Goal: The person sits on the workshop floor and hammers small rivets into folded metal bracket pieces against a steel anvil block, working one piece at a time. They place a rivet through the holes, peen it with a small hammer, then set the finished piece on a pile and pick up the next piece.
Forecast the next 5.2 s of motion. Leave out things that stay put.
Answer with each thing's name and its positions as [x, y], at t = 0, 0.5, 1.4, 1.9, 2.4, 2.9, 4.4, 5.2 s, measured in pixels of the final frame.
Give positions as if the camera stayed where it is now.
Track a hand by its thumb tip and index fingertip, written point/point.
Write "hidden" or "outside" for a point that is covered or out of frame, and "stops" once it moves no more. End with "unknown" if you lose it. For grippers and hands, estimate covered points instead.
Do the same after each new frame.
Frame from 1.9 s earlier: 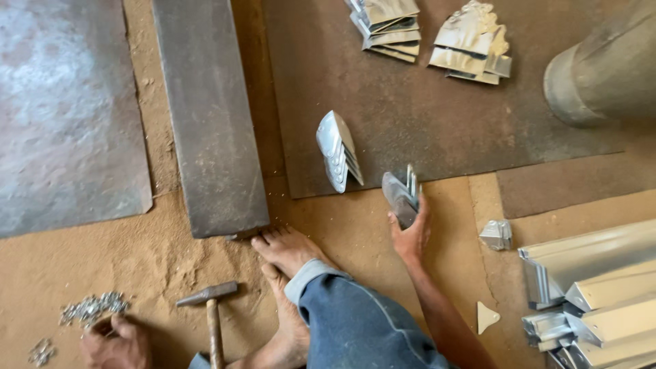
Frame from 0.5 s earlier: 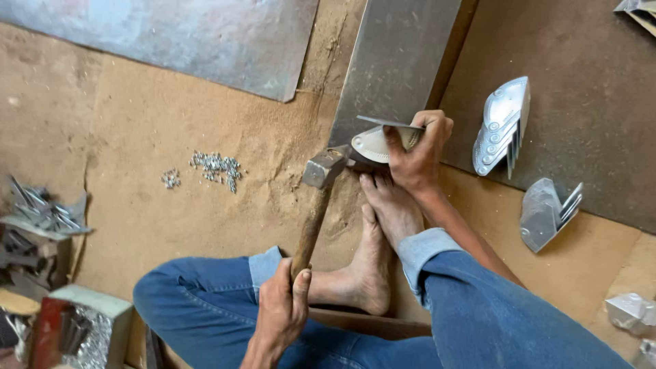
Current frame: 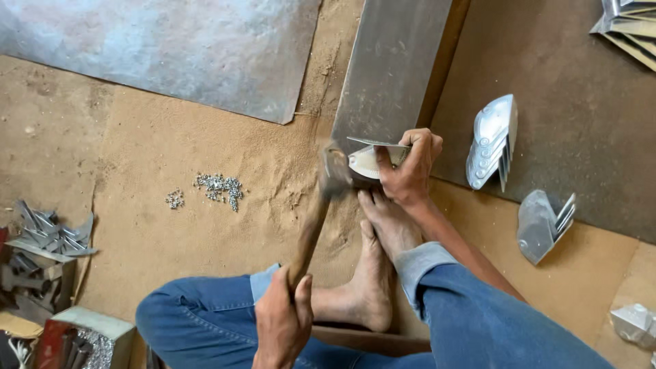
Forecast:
small wooden-handled hammer: [312, 228] [316, 227] [301, 280] [301, 280] [302, 268] [304, 274] [293, 272] [293, 272]
folded metal bracket: [375, 156] [376, 151] [372, 164] [403, 147] [375, 146] [374, 150] [398, 156] [409, 160]
left hand: [308, 280]/[295, 269] [302, 280]/[283, 271] [248, 191]/[245, 179] [352, 170]/[345, 153] [307, 287]/[289, 258] [309, 295]/[301, 271] [278, 254]/[272, 249] [293, 187]/[288, 188]
right hand: [375, 146]/[404, 142] [375, 147]/[403, 141] [390, 158]/[384, 145] [425, 147]/[426, 131] [407, 146]/[412, 123] [389, 157]/[398, 128] [406, 166]/[420, 144] [416, 155]/[422, 148]

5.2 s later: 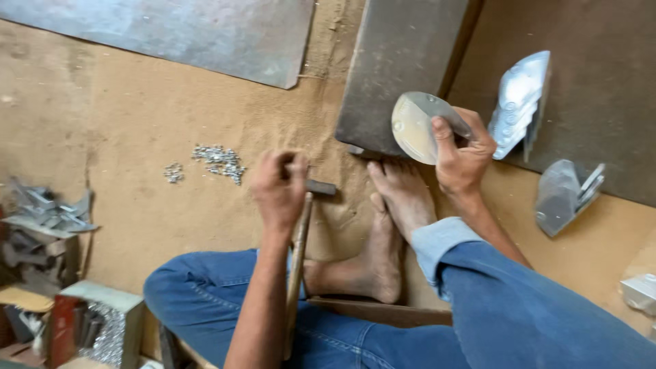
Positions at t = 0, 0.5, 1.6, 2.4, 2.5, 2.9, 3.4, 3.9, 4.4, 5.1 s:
small wooden-handled hammer: [300, 241] [302, 224] [347, 191] [297, 231] [303, 225] [303, 225] [303, 225] [303, 225] [301, 236] [330, 184]
folded metal bracket: [422, 126] [395, 125] [388, 127] [540, 63] [527, 65] [521, 72] stops
folded metal bracket: [558, 198] [558, 198] [558, 198] [562, 193] [563, 193] [565, 190] [615, 220] [436, 134] [408, 132] [386, 133]
left hand: [296, 158]/[290, 159] [314, 233]/[298, 212] [339, 229]/[327, 220] [291, 256]/[280, 247] [275, 227]/[268, 221] [229, 168]/[219, 169] [238, 174]/[239, 177] [357, 137]/[353, 129] [308, 250]/[295, 229] [329, 220]/[313, 215]
right hand: [432, 121]/[439, 113] [409, 115]/[410, 109] [405, 118]/[403, 109] [563, 84]/[563, 51] [547, 94]/[538, 71] [527, 191]/[608, 184] [597, 220]/[636, 207] [459, 142]/[441, 103] [417, 124]/[422, 114] [401, 126]/[398, 113]

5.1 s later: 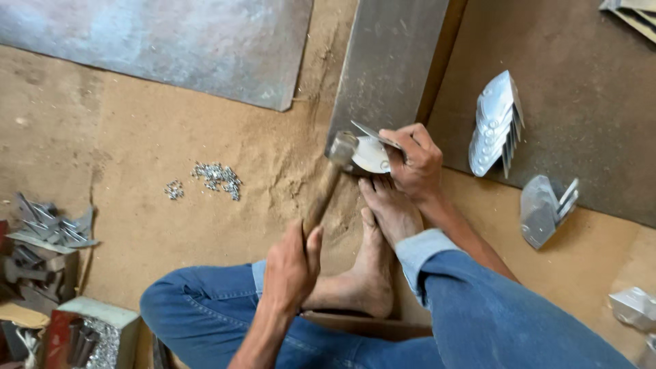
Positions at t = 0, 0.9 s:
small wooden-handled hammer: [322, 197] [292, 257]
left hand: [321, 232]/[307, 227] [269, 241]/[271, 233]

